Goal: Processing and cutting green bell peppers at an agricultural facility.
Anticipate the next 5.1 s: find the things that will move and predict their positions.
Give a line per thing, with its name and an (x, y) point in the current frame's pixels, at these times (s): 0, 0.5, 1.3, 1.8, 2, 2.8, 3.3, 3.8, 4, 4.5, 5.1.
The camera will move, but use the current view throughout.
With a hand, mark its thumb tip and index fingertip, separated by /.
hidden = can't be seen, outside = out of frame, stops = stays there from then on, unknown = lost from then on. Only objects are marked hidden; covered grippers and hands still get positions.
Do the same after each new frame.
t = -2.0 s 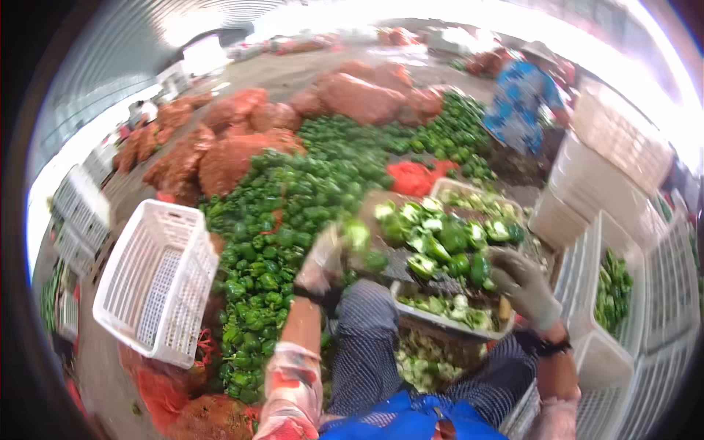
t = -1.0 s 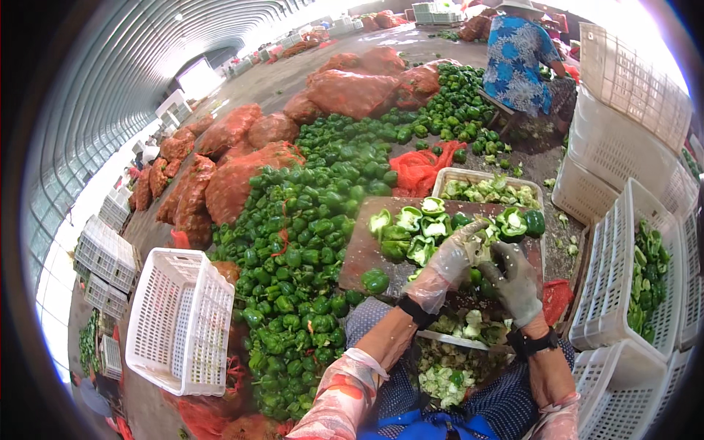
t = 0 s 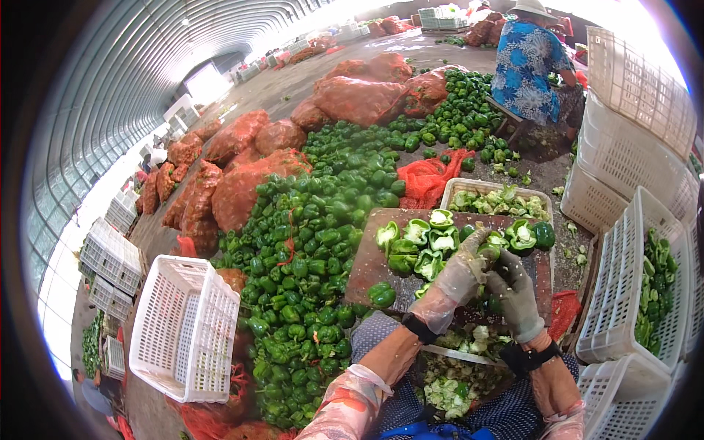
green bell pepper half: (487, 254) (482, 256) (486, 264) (475, 281) (442, 256) (474, 262) (520, 262) (509, 248) (670, 246) hidden hidden
large green bell pepper half: hidden hidden hidden hidden hidden hidden hidden hidden (516, 297) (501, 281) (475, 269)
left hand: (492, 256)/(493, 234) (479, 251)/(485, 237) (489, 275)/(490, 244) (477, 274)/(484, 256) (427, 224)/(453, 228) (477, 251)/(477, 237) (476, 251)/(484, 245) (465, 245)/(477, 231) (443, 233)/(458, 222) (454, 251)/(461, 248) (440, 241)/(474, 242)
right hand: (491, 273)/(497, 249) (476, 276)/(488, 249) (483, 276)/(482, 256) (481, 315)/(479, 301) (493, 284)/(490, 261) (473, 290)/(480, 267) (512, 280)/(502, 263) (524, 261)/(512, 251) (645, 245)/(633, 230) (493, 290)/(509, 265) (493, 276)/(489, 261)

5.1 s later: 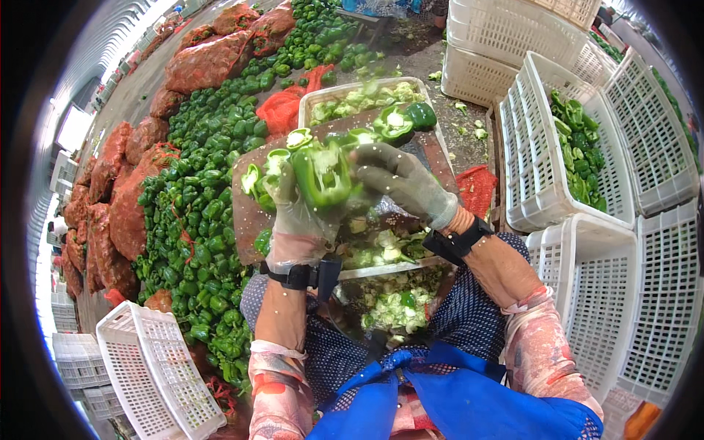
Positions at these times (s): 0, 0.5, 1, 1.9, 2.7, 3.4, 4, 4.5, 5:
large green bell pepper half: (322, 176) (343, 177) (338, 182) (336, 176) (348, 194) (338, 209) (339, 205) (336, 194) (324, 195)
left hand: (279, 163)/(327, 147) (345, 195)/(336, 149) (336, 172)/(342, 153) (340, 185)/(345, 163) (359, 196)/(333, 151) (309, 170)/(331, 163) (305, 163)/(324, 153) (299, 160)/(311, 142) (324, 205)/(321, 167)
right hand: (360, 176)/(352, 161) (361, 179)/(340, 177) (360, 195)/(349, 174) (348, 196)/(350, 175) (347, 186)/(338, 173) (326, 201)/(324, 187) (329, 185)/(316, 177) (346, 155)/(325, 176) (345, 176)/(322, 180)

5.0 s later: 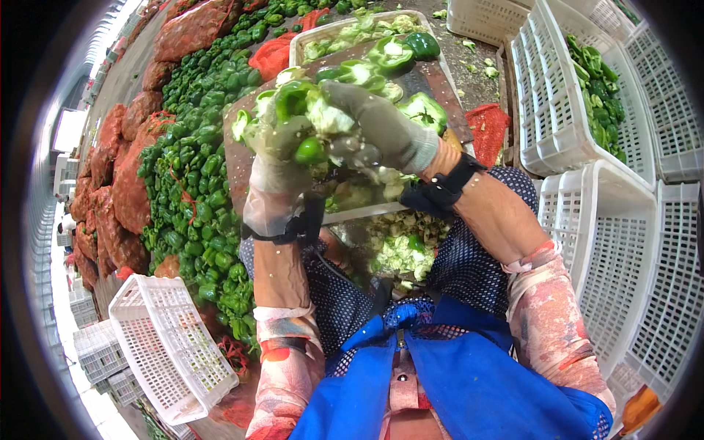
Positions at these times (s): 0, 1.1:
left hand: (312, 135)/(307, 95) (283, 116)/(307, 95)
right hand: (331, 99)/(308, 108) (326, 132)/(329, 114)

